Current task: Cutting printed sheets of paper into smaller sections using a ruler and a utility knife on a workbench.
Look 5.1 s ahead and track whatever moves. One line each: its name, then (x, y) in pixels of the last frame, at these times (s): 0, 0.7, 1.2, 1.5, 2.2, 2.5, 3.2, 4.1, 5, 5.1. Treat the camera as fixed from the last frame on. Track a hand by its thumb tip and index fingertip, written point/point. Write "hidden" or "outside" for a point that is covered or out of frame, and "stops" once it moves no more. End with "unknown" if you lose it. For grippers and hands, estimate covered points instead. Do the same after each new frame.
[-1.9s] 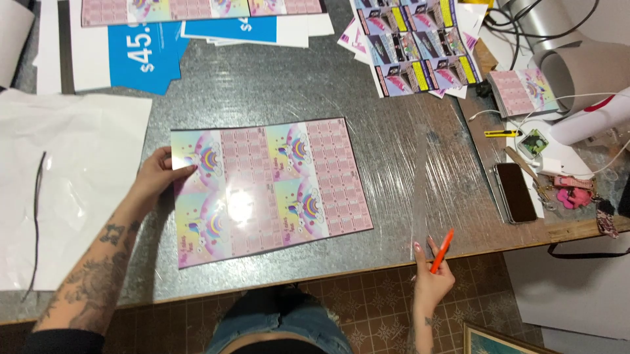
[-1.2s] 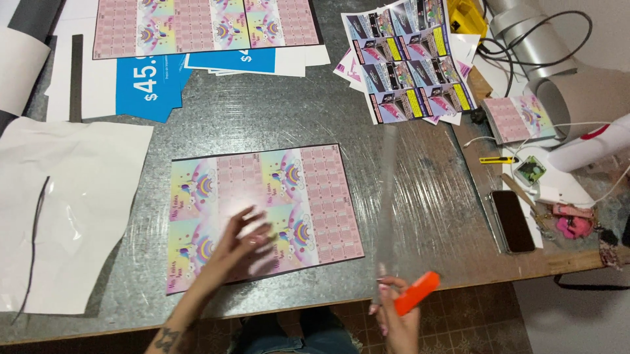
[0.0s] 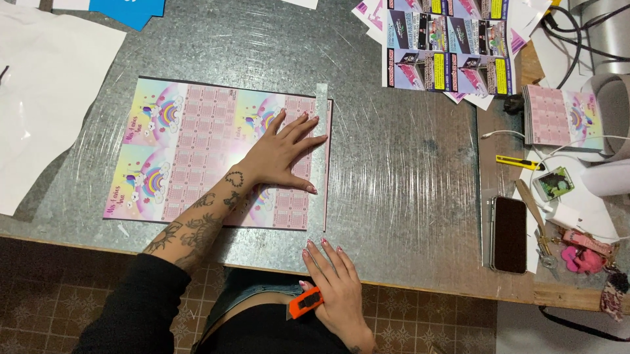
left hand: (314, 193)/(328, 137) (316, 190)/(323, 127) stops
right hand: (302, 281)/(303, 252) (305, 276)/(307, 252) (306, 275)/(310, 252) (307, 274)/(310, 252) (308, 274)/(310, 252) (307, 274)/(309, 252) (307, 274)/(307, 251) (308, 273)/(310, 252) stops

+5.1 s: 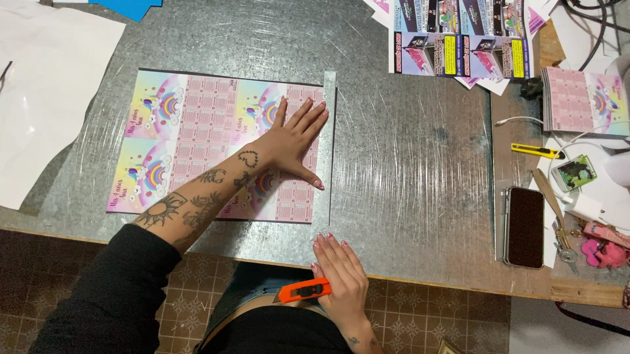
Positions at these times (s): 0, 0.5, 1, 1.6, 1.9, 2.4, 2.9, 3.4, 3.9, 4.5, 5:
orange utility knife: (304, 290) (304, 290) (304, 291) (360, 139) (355, 99) (346, 100) (338, 95) (333, 108) (333, 159) (338, 247) (372, 192)
left hand: (319, 188)/(329, 112) (319, 189)/(328, 112) (319, 189)/(328, 112) (325, 192)/(329, 108) (316, 174)/(333, 108) (323, 187)/(332, 108) (322, 159)/(335, 110) (325, 143)/(333, 111) (325, 178)/(333, 114) (324, 190)/(336, 114) (320, 191)/(334, 112)
right hand: (315, 263)/(315, 244) (316, 263)/(316, 244) (318, 263)/(315, 244) (363, 162)/(361, 161) (361, 113)/(361, 111) (345, 117)/(351, 97) (337, 109)/(341, 94) (335, 133)/(340, 113) (337, 194)/(339, 159) (337, 278)/(346, 247) (376, 223)/(384, 189)

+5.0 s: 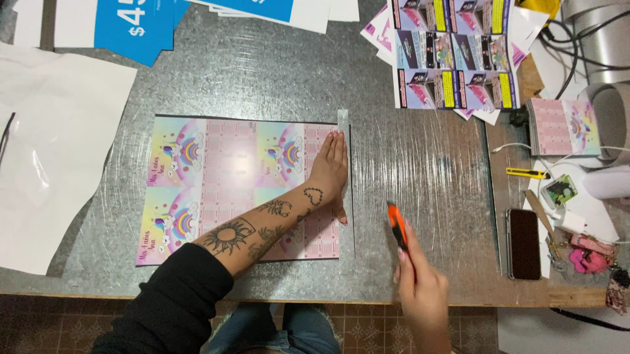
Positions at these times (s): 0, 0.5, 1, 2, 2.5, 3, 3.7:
metal ruler: (345, 193) (344, 189) (345, 192) (335, 190) (304, 189) stops
orange utility knife: (398, 228) (354, 134) (353, 149) (385, 299) (382, 287) (383, 280) (380, 280)
left hand: (337, 221)/(346, 145) (335, 183)/(345, 146) (337, 183)/(346, 146) (335, 226)/(341, 145) (339, 276)/(345, 224) (346, 275)/(348, 235) (351, 271)/(360, 246)
right hand: (404, 257)/(409, 225) (356, 155)/(358, 134) (357, 169)/(357, 149) (388, 314)/(388, 284) (385, 295)/(381, 272) (389, 288)/(380, 266) (391, 287)/(379, 266)

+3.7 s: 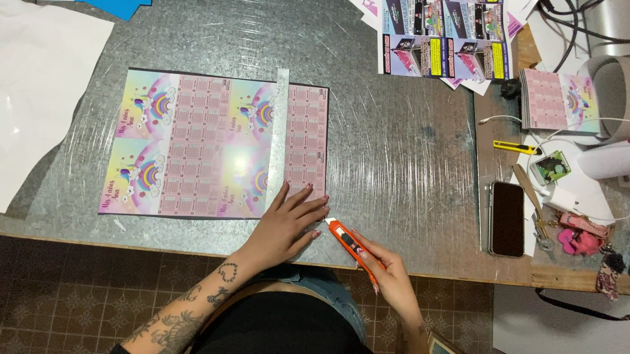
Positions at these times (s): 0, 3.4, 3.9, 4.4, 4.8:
orange utility knife: (351, 246) hidden hidden (428, 218) (373, 208)
thin dark paper strip: (328, 152) outside outside stops
left hand: (319, 233)/(330, 209) outside (79, 37)/(45, 13) (35, 31)/outside (131, 178)/(126, 141)

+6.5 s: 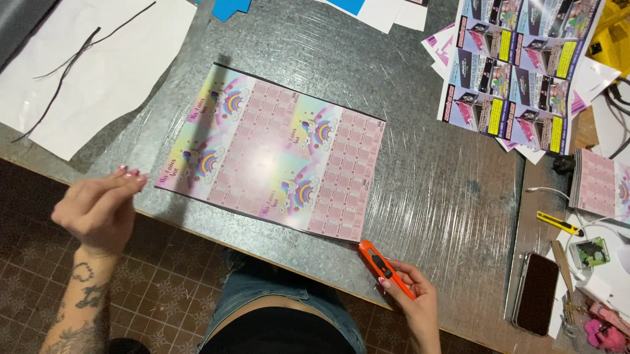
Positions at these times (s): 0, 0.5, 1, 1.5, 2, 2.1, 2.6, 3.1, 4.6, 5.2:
pink unicorn calendar sheet: (276, 153) (275, 148) (272, 140) (358, 196) (343, 193) (348, 178) (307, 151) stops
metal ruler: (167, 98) (169, 132) stops
orange utility knife: (385, 268) (386, 252) (439, 273) (473, 268) (463, 228) (476, 229) (396, 190) (410, 230) (392, 259) (383, 282)
left hand: (141, 177)/(142, 180) (157, 216)/(148, 184) (304, 200)/(329, 180) (301, 227)/(331, 233) (281, 187)/(286, 166) (278, 182)/(281, 147) (247, 151)/(250, 124) (146, 157)/(139, 155) (214, 254)/(237, 275) (281, 267)/(308, 278)
right hand: (383, 283)/(388, 263) (384, 268)/(390, 247) (410, 287)/(425, 299) (469, 252)/(459, 223) (412, 239)/(413, 218) (422, 233)/(423, 216) (359, 201)/(359, 192) (382, 234)/(374, 228) (405, 278)/(399, 267) (390, 299)/(396, 278)

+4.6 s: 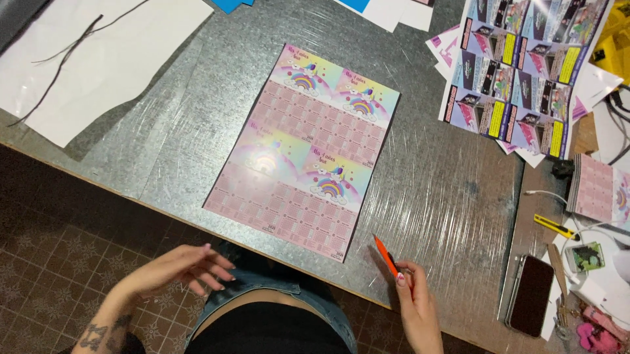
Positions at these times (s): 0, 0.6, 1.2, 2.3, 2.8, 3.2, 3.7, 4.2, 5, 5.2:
metal ruler: (171, 128) (171, 128) (171, 128) (159, 122) (252, 80) (364, 145) (362, 158) (369, 160) stops
orange utility knife: (388, 259) (379, 281) (371, 283) (430, 270) (442, 271) (422, 271) (414, 296) (357, 276) (353, 272) (353, 273)
left hand: (210, 247)/(232, 269) (277, 262)/(303, 275) (252, 257)/(270, 259) (110, 202)/(134, 189) (239, 176)/(253, 168) (344, 210)/(355, 209) (365, 175)/(382, 116) (370, 154)/(391, 111) (370, 156)/(391, 104) (370, 157)/(391, 105)
right hand: (401, 278)/(395, 267) (385, 298)/(392, 277) (374, 296)/(380, 276) (422, 282)/(434, 267) (427, 271)/(436, 277) (415, 274)/(421, 277) (417, 276)/(414, 296) (341, 260)/(335, 222) (335, 257)/(339, 218) (336, 256)/(340, 219)

